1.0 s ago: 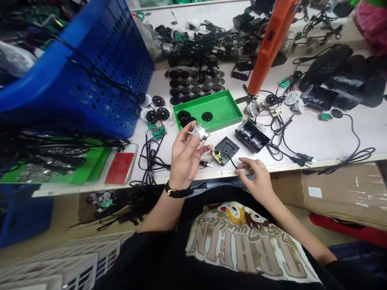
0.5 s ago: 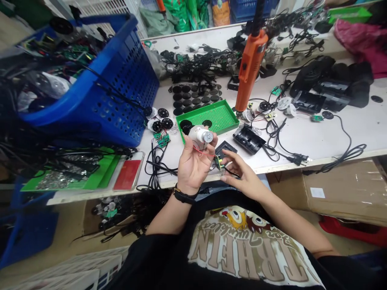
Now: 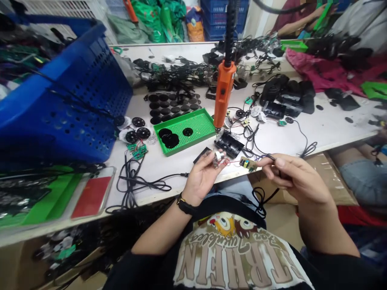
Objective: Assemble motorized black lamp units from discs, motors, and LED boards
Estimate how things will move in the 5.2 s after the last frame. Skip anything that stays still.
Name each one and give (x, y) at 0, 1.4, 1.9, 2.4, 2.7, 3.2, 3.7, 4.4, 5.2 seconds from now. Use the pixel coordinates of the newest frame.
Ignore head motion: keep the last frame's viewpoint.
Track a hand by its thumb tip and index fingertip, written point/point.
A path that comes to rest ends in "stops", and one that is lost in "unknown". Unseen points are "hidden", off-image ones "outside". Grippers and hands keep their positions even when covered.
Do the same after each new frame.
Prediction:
white motor unit with yellow circuit board and cord: (218, 157) hidden (307, 116) (315, 127) stops
white motor unit with green circuit board and cord: (261, 117) (261, 117) (261, 117) (261, 117) (261, 117) (261, 117) (263, 116) (262, 120) (227, 132)

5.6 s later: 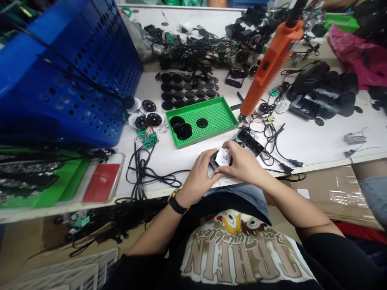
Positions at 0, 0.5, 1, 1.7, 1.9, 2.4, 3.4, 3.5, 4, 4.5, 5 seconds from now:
black perforated disc: (202, 123) (202, 123) (202, 123) (222, 157) (222, 157) (209, 161) (177, 147) (179, 148) (207, 163) (220, 165) (221, 168)
left hand: (221, 172)/(218, 151) (211, 171)/(212, 153) (205, 129)/(201, 118) (229, 171)/(225, 148) (230, 168)/(226, 149) (214, 166)/(208, 153) (161, 144)/(192, 140) (161, 145)/(193, 140) (215, 173)/(206, 149) (219, 172)/(223, 155) (224, 171)/(226, 156)
right hand: (216, 169)/(221, 151) (229, 168)/(238, 137) (256, 166)/(264, 145) (228, 153)/(230, 161) (230, 154)/(232, 162) (249, 133)/(257, 118) (211, 155)/(221, 132) (211, 156)/(221, 133) (227, 156)/(226, 141) (213, 166)/(219, 148) (220, 158)/(222, 146)

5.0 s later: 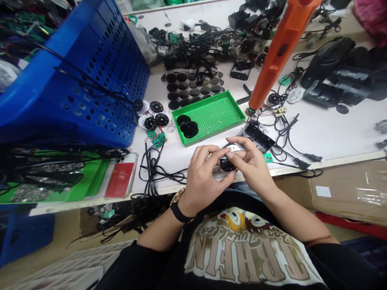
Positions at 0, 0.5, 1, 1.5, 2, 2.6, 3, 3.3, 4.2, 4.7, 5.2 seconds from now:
white motor unit with green circuit board and cord: (235, 150) (235, 150) (235, 150) (235, 150) (235, 150) (235, 150) (235, 150) (235, 150) (234, 154) (256, 148) (262, 148)
black perforated disc: (227, 164) (218, 163) (199, 164) (199, 164) (201, 165) (237, 156) (236, 154) (228, 150) (204, 153) stops
orange electric screwdriver: (281, 50) (281, 50) (257, 34) (199, 73) (206, 76) (332, 90) (343, 114) (339, 113) (278, 50) stops
small clear plastic lens piece: (170, 128) (170, 128) (170, 128) (170, 128) (170, 128) hidden hidden hidden hidden (169, 133) (191, 134)
left hand: (230, 167)/(231, 151) (222, 168)/(220, 152) (205, 169)/(199, 155) (205, 169)/(199, 156) (206, 169)/(200, 156) (242, 162)/(239, 148) (240, 159)/(238, 146) (232, 155)/(226, 141) (209, 158)/(203, 146) (169, 142)/(171, 138) (186, 143)/(187, 139)
right hand: (225, 154)/(228, 141) (237, 150)/(248, 129) (225, 75)/(237, 58) (188, 93)/(198, 91) (189, 92)/(199, 89) (299, 91)/(313, 79) (292, 112)/(296, 99) (293, 107)/(303, 97) (239, 165)/(233, 150) (262, 146)/(260, 140) (267, 148)/(267, 146)

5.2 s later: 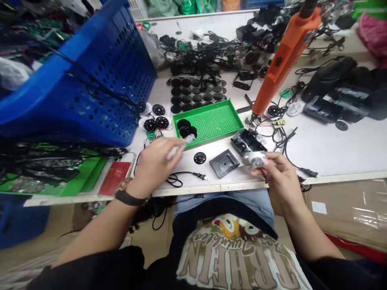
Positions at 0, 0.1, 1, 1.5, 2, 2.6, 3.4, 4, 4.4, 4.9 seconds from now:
white motor unit with yellow circuit board and cord: hidden hidden hidden hidden hidden hidden hidden outside outside (229, 158)
white motor unit with green circuit board and cord: (256, 160) (250, 164) (256, 164) (251, 160) (248, 156) (247, 161) (275, 165) hidden hidden hidden
black square plastic fixture: (224, 164) (224, 164) (224, 164) (224, 164) (224, 164) (228, 163) (230, 158) (227, 164) (227, 164) (219, 172)
small clear plastic lens piece: (189, 139) (211, 152) (226, 163) (225, 161) (224, 162) (225, 164) hidden hidden hidden hidden
left hand: (182, 148)/(183, 145) (202, 163)/(204, 158) (222, 171)/(224, 172) (223, 171)/(226, 171) (226, 170)/(225, 170) (222, 169)/(225, 164) (229, 169)/(236, 168) (231, 187)/(240, 161) (227, 191)/(236, 162) (225, 178)/(225, 151)
right hand: (261, 161)/(262, 158) (258, 164)/(258, 161) (262, 163)/(265, 163) (258, 160)/(259, 154) (256, 156)/(255, 148) (254, 161)/(254, 152) (283, 164)/(282, 156) outside outside/(386, 174) (229, 166)/(233, 154)

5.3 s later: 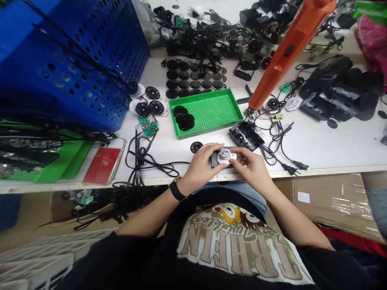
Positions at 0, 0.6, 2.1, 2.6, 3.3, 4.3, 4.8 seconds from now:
black square plastic fixture: (218, 159) (220, 154) (226, 152) (227, 151) (223, 148) (220, 150) (224, 158)
orange electric screwdriver: (287, 52) (287, 52) (287, 52) (287, 52) (287, 52) (292, 48) (308, 136)
left hand: (226, 163)/(225, 146) (223, 161)/(220, 137) (226, 164)/(218, 148) (223, 171)/(225, 163) (221, 169)/(226, 163) (216, 167)/(224, 161) unknown
right hand: (231, 159)/(228, 152) (233, 153)/(231, 143) (235, 175)/(236, 174) (236, 169)/(233, 168) (236, 154)/(232, 151) (256, 87)/(263, 77) (247, 145)/(241, 131)

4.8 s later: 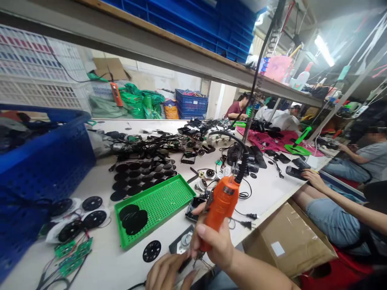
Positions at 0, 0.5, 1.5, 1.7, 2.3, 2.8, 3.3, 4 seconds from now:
orange electric screwdriver: (218, 211) (224, 216) (236, 185) (235, 185) (236, 189) (230, 177) (212, 169) (213, 166)
right hand: (197, 227)/(194, 215) (203, 229)/(199, 214) (218, 199)/(218, 194) (218, 196)/(218, 195) (218, 202)/(218, 197) (210, 184)/(212, 182) (194, 172)/(198, 170) (196, 170)/(200, 168)

